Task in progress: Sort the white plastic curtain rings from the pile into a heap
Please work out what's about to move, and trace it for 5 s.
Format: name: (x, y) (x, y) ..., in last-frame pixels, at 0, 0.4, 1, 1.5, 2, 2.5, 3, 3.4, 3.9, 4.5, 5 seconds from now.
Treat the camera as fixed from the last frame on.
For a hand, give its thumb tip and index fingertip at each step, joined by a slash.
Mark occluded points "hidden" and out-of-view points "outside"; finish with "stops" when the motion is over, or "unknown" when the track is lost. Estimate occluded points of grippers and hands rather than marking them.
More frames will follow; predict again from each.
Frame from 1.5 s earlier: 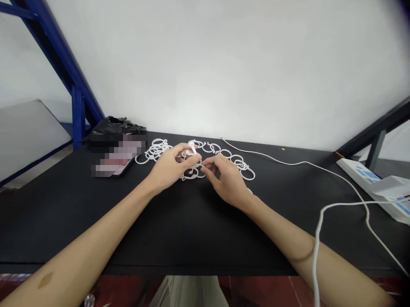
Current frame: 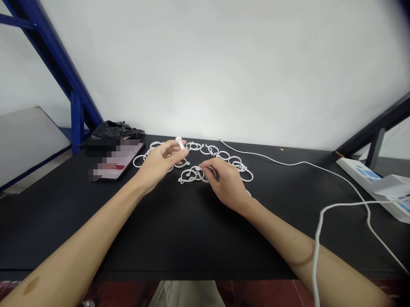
white plastic curtain ring: (188, 176) (188, 176) (188, 176) (188, 176) (195, 167) (189, 169) (190, 175) (201, 170) hidden hidden hidden
white plastic curtain ring: (198, 173) (198, 173) (198, 173) (198, 173) (200, 173) (204, 172) hidden hidden hidden (198, 173) (201, 165)
left hand: (188, 150)/(187, 145) (170, 155)/(169, 138) (204, 176)/(204, 163) (203, 172)/(204, 162) (182, 170)/(199, 163) (190, 161)/(189, 164) (195, 165)/(197, 167) (207, 178)/(207, 168) (176, 158)/(178, 143) (203, 179)/(205, 157) (200, 171)/(199, 167)
right hand: (206, 169)/(200, 170) (203, 170)/(207, 171) (204, 164)/(202, 162) (203, 165)/(202, 161) (202, 179)/(202, 179) (204, 177)/(206, 174) (198, 173)/(195, 167) (208, 163)/(207, 169) (204, 173)/(201, 172) (199, 173)/(199, 170) (205, 164)/(207, 166)

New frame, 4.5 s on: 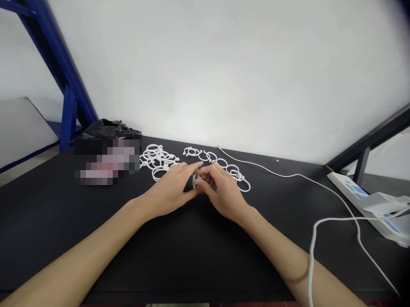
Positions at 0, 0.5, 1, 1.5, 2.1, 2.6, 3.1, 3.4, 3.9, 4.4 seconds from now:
white plastic curtain ring: (195, 181) (199, 172) (188, 163) (178, 169) hidden hidden hidden hidden hidden hidden
white plastic curtain ring: (221, 163) (221, 163) (216, 166) (211, 170) (198, 175) (198, 181) hidden hidden hidden hidden
white plastic curtain ring: (194, 153) (194, 153) (194, 153) (194, 153) (194, 153) (194, 153) (194, 153) (193, 152) (194, 160) (195, 167)
left hand: (201, 187)/(204, 164) (198, 179)/(196, 174) (190, 169)/(187, 172) (179, 163)/(179, 162) (198, 181)/(197, 167) (201, 190)/(199, 177) (179, 168)/(176, 156) (179, 168)/(179, 156) (182, 168)/(182, 164) (195, 172)/(195, 172)
right hand: (197, 181)/(197, 178) (204, 172)/(205, 174) (214, 167)/(215, 162) (217, 174)/(215, 171) (199, 182)/(199, 183) (201, 178)/(200, 183) (208, 173)/(209, 172) (196, 162)/(194, 155) (196, 167)/(195, 163) (198, 180)/(198, 182)

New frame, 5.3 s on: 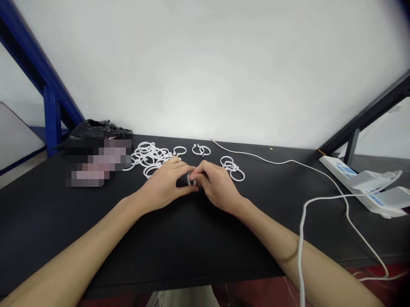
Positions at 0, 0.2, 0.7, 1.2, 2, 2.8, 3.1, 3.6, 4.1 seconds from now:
white plastic curtain ring: (191, 178) (190, 178) (181, 165) (171, 162) hidden hidden hidden hidden hidden
white plastic curtain ring: (180, 151) (180, 151) (180, 151) (180, 151) hidden (187, 174) hidden hidden hidden
left hand: (198, 187)/(192, 183) (196, 184)/(195, 175) (186, 170)/(184, 157) (160, 159)/(157, 147) (197, 180)/(196, 176) (192, 178)/(194, 168) (162, 156)/(151, 148) (156, 161)/(146, 159) (183, 168)/(184, 166)
right hand: (193, 174)/(195, 181) (191, 175)/(194, 180) (196, 171)/(200, 174) (197, 169)/(192, 166) (191, 171)/(192, 171) (191, 174)/(192, 173) (215, 158)/(216, 159) (218, 161)/(223, 169) (203, 191)/(213, 188)

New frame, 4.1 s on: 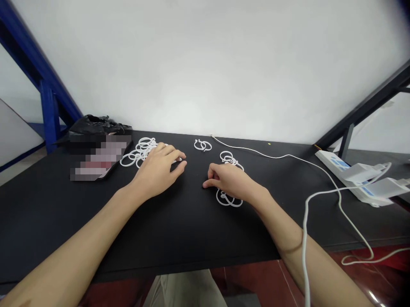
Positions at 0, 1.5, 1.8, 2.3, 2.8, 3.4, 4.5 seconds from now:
white plastic curtain ring: (224, 198) (209, 176) (199, 176) (183, 163) (172, 153) hidden hidden
white plastic curtain ring: (235, 200) (217, 188) (201, 187) (191, 172) (198, 168) stops
white plastic curtain ring: hidden hidden hidden hidden hidden (190, 155) (190, 168)
left hand: (184, 161)/(185, 159) (198, 173)/(195, 171) (196, 168)/(191, 177) (182, 157)/(186, 158) (175, 151)/(177, 151) (190, 159)/(191, 142) (200, 179)/(196, 165)
right hand: (204, 183)/(212, 181) (203, 156)/(215, 168) (196, 159)/(204, 167) (192, 180)/(192, 174) (208, 168)/(203, 162) (197, 162)/(191, 162) (196, 166)/(197, 169)

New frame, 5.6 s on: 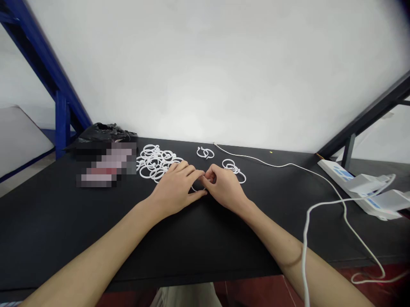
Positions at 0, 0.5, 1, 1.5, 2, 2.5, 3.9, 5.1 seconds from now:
white plastic curtain ring: (209, 153) (209, 153) (209, 153) (203, 158) (196, 165) (189, 168) hidden hidden
white plastic curtain ring: (202, 153) (202, 153) (202, 153) (202, 153) (202, 153) (202, 153) (184, 155) hidden
left hand: (204, 191)/(202, 177) (203, 182)/(198, 181) (185, 162)/(184, 149) (189, 167)/(189, 155) (197, 170)/(200, 158) (195, 173)/(195, 163) (188, 159)/(186, 159) (176, 154)/(170, 144)
right hand: (201, 177)/(207, 182) (200, 170)/(201, 176) (204, 172)/(205, 165) (203, 166)/(199, 163) (198, 162)/(196, 160) (192, 163)/(194, 169) (192, 169)/(187, 169) (221, 160)/(227, 158)

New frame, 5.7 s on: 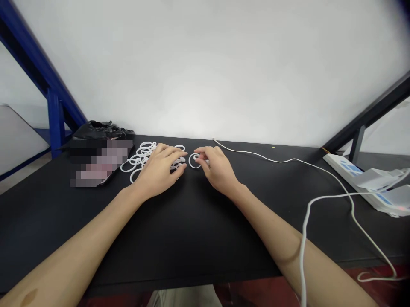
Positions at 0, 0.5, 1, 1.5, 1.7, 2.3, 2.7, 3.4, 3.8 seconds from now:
white plastic curtain ring: (195, 161) (187, 163) (190, 161) (187, 155) (185, 162) (187, 159) (185, 157) (176, 158) hidden
left hand: (185, 164)/(189, 155) (186, 162)/(188, 163) (186, 161)/(186, 161) (185, 158)/(183, 159) (189, 163)/(187, 161) (185, 164)/(186, 161) (185, 163)/(182, 161) (172, 157)/(172, 155) (188, 169)/(191, 155)
right hand: (199, 159)/(195, 153) (193, 158)/(191, 156) (195, 164)/(193, 159) (200, 166)/(195, 156) (194, 158)/(194, 157) (194, 160)/(192, 158) (191, 161)/(193, 152) (197, 161)/(190, 154) (187, 166)/(184, 161)

